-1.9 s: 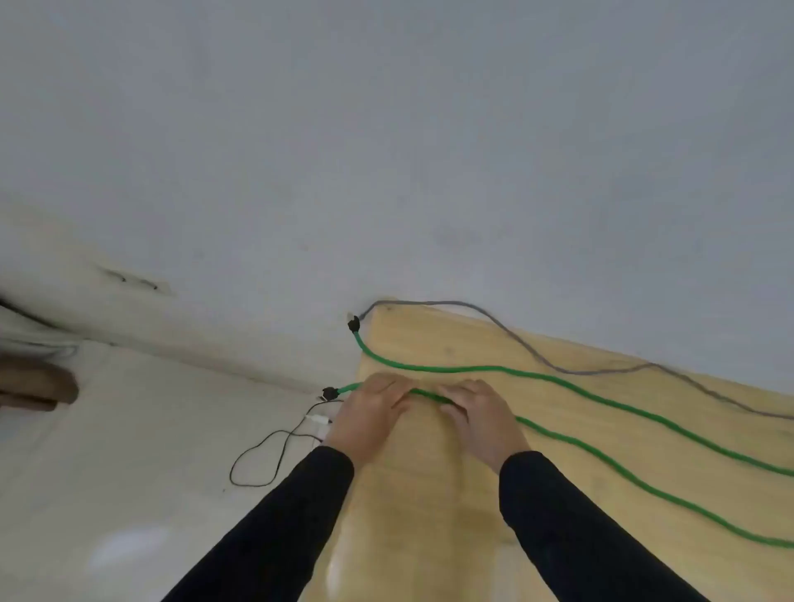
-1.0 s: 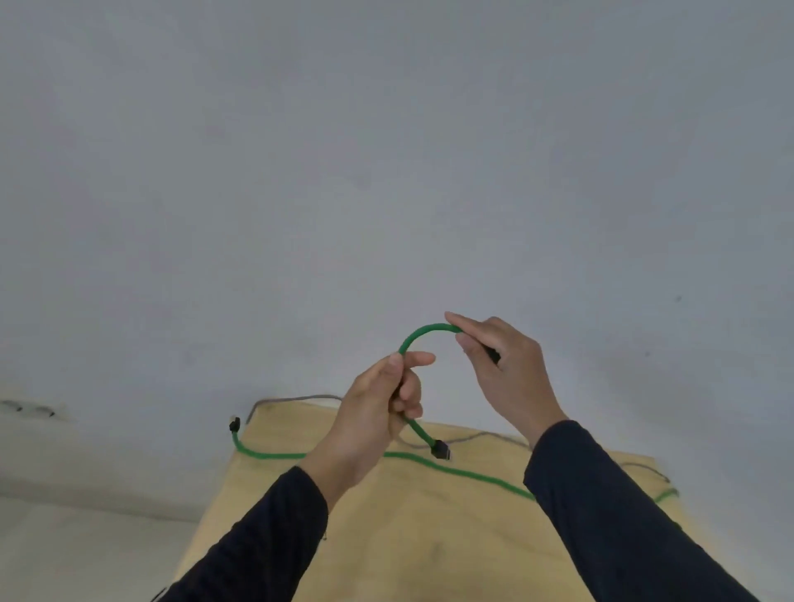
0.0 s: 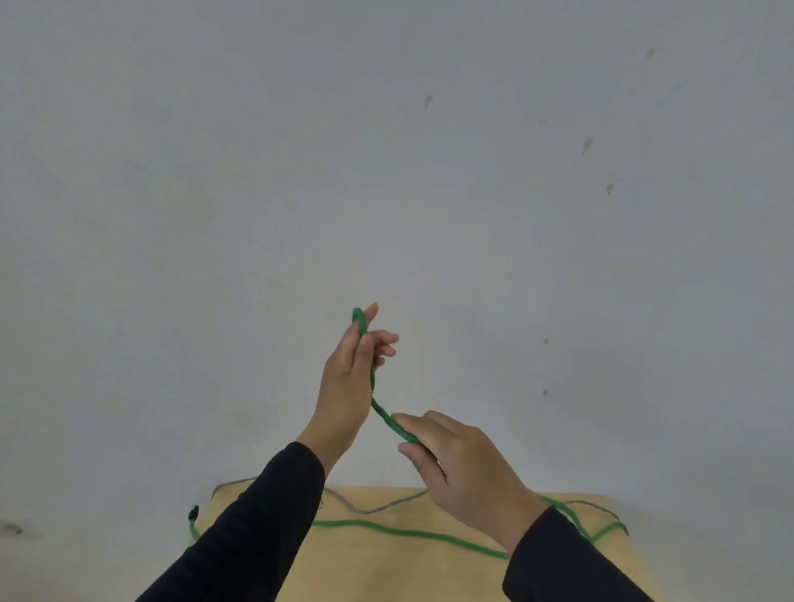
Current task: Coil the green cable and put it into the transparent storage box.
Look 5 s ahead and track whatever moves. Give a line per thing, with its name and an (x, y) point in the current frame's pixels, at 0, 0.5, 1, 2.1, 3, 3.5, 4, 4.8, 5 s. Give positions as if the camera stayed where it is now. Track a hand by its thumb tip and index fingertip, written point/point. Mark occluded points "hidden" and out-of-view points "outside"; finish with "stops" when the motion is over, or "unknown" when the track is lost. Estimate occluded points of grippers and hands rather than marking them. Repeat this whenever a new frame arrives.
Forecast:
green cable: (387, 420) (446, 325) (394, 368) (396, 384) (389, 345) (406, 351) (392, 345) (336, 585) outside
left hand: (367, 332)/(380, 306) (401, 343)/(443, 336) (384, 326)/(408, 309) (392, 362)/(422, 379) (347, 336)/(380, 330) (365, 345)/(396, 338) (356, 351)/(383, 334) (304, 593)/(328, 573) outside
right hand: (402, 438)/(384, 410) (458, 344)/(440, 325) (410, 361)/(394, 338) (398, 368)/(384, 334) (443, 357)/(421, 328) (437, 361)/(428, 337) (412, 372)/(408, 342) outside/(352, 576) outside

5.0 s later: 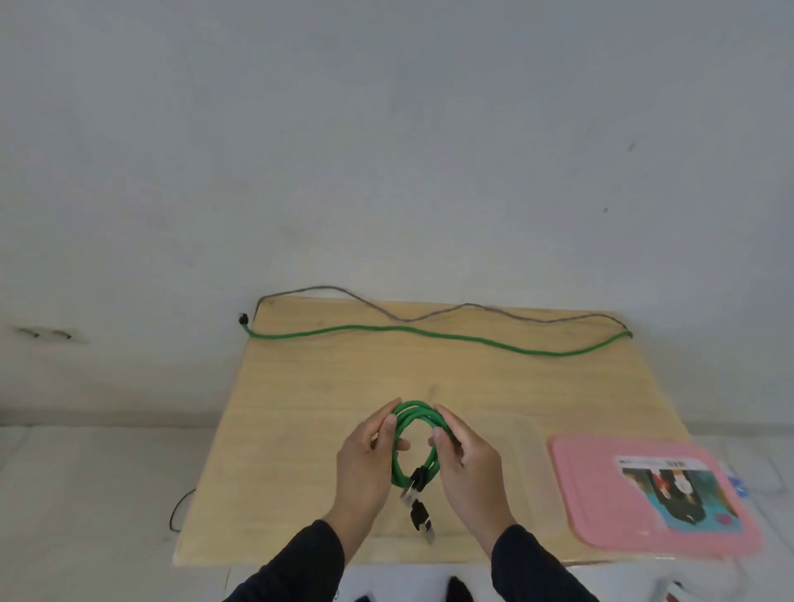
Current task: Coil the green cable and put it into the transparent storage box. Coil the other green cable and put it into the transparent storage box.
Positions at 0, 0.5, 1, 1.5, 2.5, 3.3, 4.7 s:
green cable: (417, 411) (423, 432) (417, 441) (411, 444) (390, 439) hidden hidden
green cable: (437, 335) (437, 335) (437, 335) (437, 335) (442, 346) (445, 331) (487, 127)
left hand: (391, 414)/(404, 398) (404, 432)/(412, 416) (394, 448)/(404, 426) (401, 454)/(398, 431) (265, 335)/(271, 316) (287, 260)/(291, 258) (572, 26)/(641, 69)
right hand: (435, 430)/(431, 403) (442, 447)/(438, 429) (430, 462)/(431, 442) (422, 458)/(427, 428) (325, 337)/(319, 316) (331, 256)/(323, 241) (616, 35)/(586, 25)

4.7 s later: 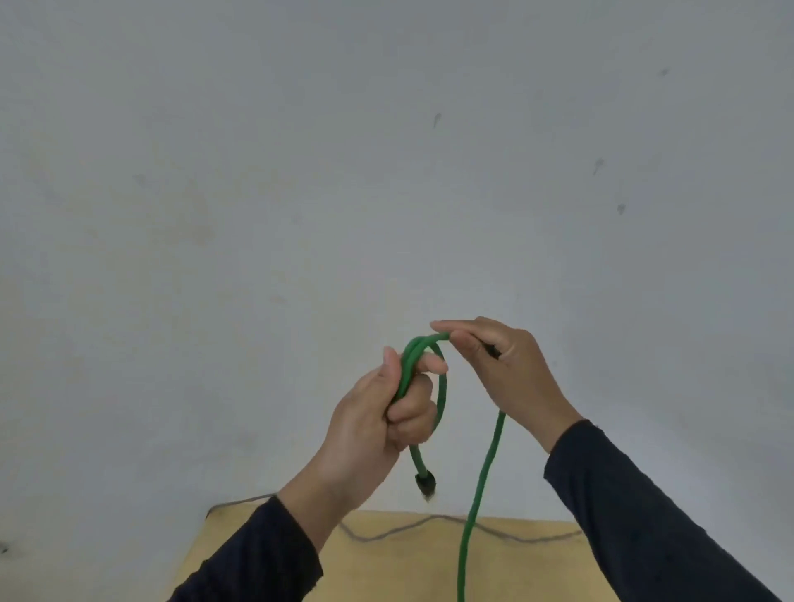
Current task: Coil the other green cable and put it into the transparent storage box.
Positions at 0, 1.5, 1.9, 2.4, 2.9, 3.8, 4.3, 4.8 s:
green cable: (428, 340) (336, 334) (407, 399) (425, 363) (416, 393) (423, 374) (421, 494) outside
left hand: (394, 343)/(450, 375) (306, 267)/(340, 263) (411, 376)/(407, 446) (390, 359)/(421, 348) (382, 379)/(413, 380) (383, 370)/(409, 361) (373, 505)/(394, 487) outside
right hand: (452, 329)/(433, 318) (354, 465)/(331, 414) (406, 376)/(385, 324) (439, 354)/(417, 339) (462, 370)/(443, 368) (425, 411)/(444, 359) (424, 533)/(431, 493) outside

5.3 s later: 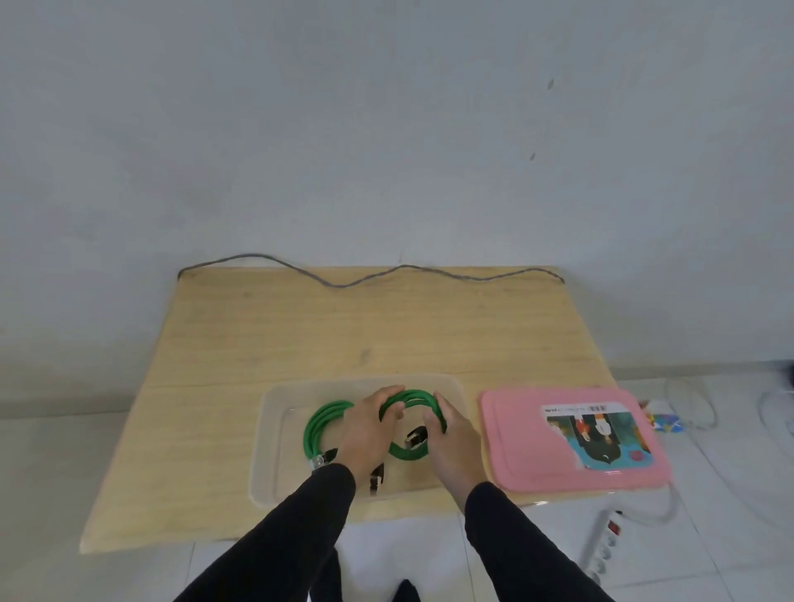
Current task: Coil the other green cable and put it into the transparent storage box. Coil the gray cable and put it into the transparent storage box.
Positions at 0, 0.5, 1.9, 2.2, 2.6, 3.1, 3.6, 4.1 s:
gray cable: (372, 276) (372, 276) (372, 276) (348, 295) (339, 295) (259, 150) (332, 210) (376, 14)
left hand: (400, 398)/(403, 384) (403, 411)/(401, 387) (188, 266)/(193, 252) (199, 266)/(205, 262) (182, 245)/(191, 242) (165, 120)/(179, 122) (299, 71)/(313, 38) outside
right hand: (429, 406)/(434, 387) (423, 430)/(443, 392) (254, 271)/(253, 251) (226, 264)/(228, 257) (218, 234)/(210, 233) (270, 156)/(256, 133) (348, 172)/(332, 180) outside

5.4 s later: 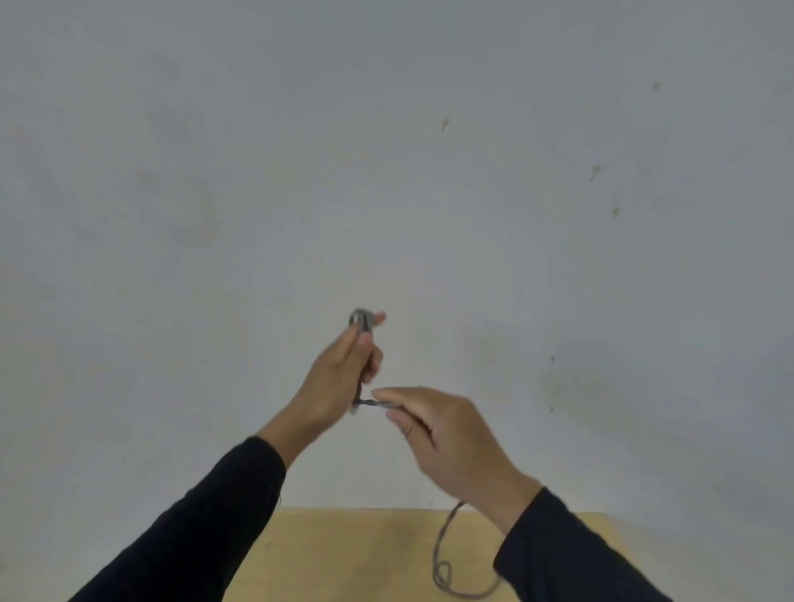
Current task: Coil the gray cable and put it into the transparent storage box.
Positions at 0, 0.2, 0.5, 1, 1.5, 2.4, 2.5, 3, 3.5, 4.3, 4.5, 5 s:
gray cable: (361, 325) (409, 392) (397, 320) (398, 369) (416, 369) (411, 321) (415, 324) (375, 325) (413, 379) (349, 322) (363, 334) (368, 330)
left hand: (368, 327)/(384, 314) (398, 380)/(438, 398) (374, 314)/(439, 320) (396, 372)/(404, 425) (387, 353)/(417, 371) (373, 334)/(399, 310) (386, 339)/(411, 312) (363, 324)/(381, 295) (389, 365)/(408, 344) (300, 323)/(329, 313) (318, 330)/(347, 322) (319, 324)/(345, 314)
right hand: (388, 405)/(370, 388) (425, 363)/(414, 347) (443, 338)/(429, 326) (410, 388)/(405, 380) (432, 350)/(406, 354) (435, 340)/(409, 327) (434, 338)/(407, 335) (375, 417)/(370, 417) (421, 366)/(400, 345) (444, 389)/(416, 389) (439, 368)/(410, 380) (425, 389)/(402, 373)

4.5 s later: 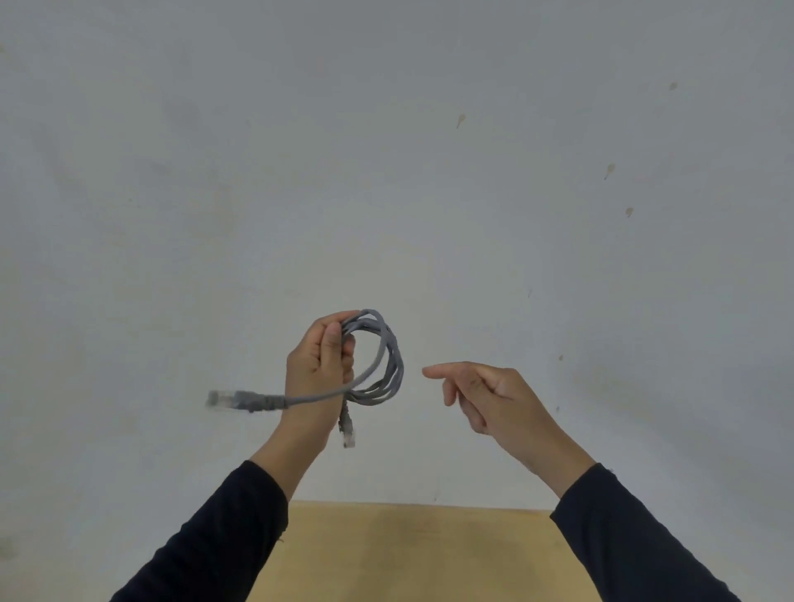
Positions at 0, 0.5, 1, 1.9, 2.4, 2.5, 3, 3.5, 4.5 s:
gray cable: (377, 328) (381, 324) (419, 344) (413, 342) (400, 345) (400, 348) (404, 358) (407, 369) (409, 370)
left hand: (333, 323)/(362, 316) (333, 317)/(359, 308) (381, 342)/(406, 335) (377, 343)/(402, 337) (367, 349)/(390, 341) (367, 349)/(391, 343) (371, 355)/(394, 351) (371, 359)/(397, 354) (378, 368)/(407, 367)
right hand: (453, 362)/(424, 374) (438, 384)/(415, 367) (471, 340)/(461, 340) (439, 357)/(411, 356) (416, 382)/(410, 361) (412, 391)/(398, 376) (396, 407)/(388, 408) (456, 373)/(437, 380) (415, 388)/(420, 365)

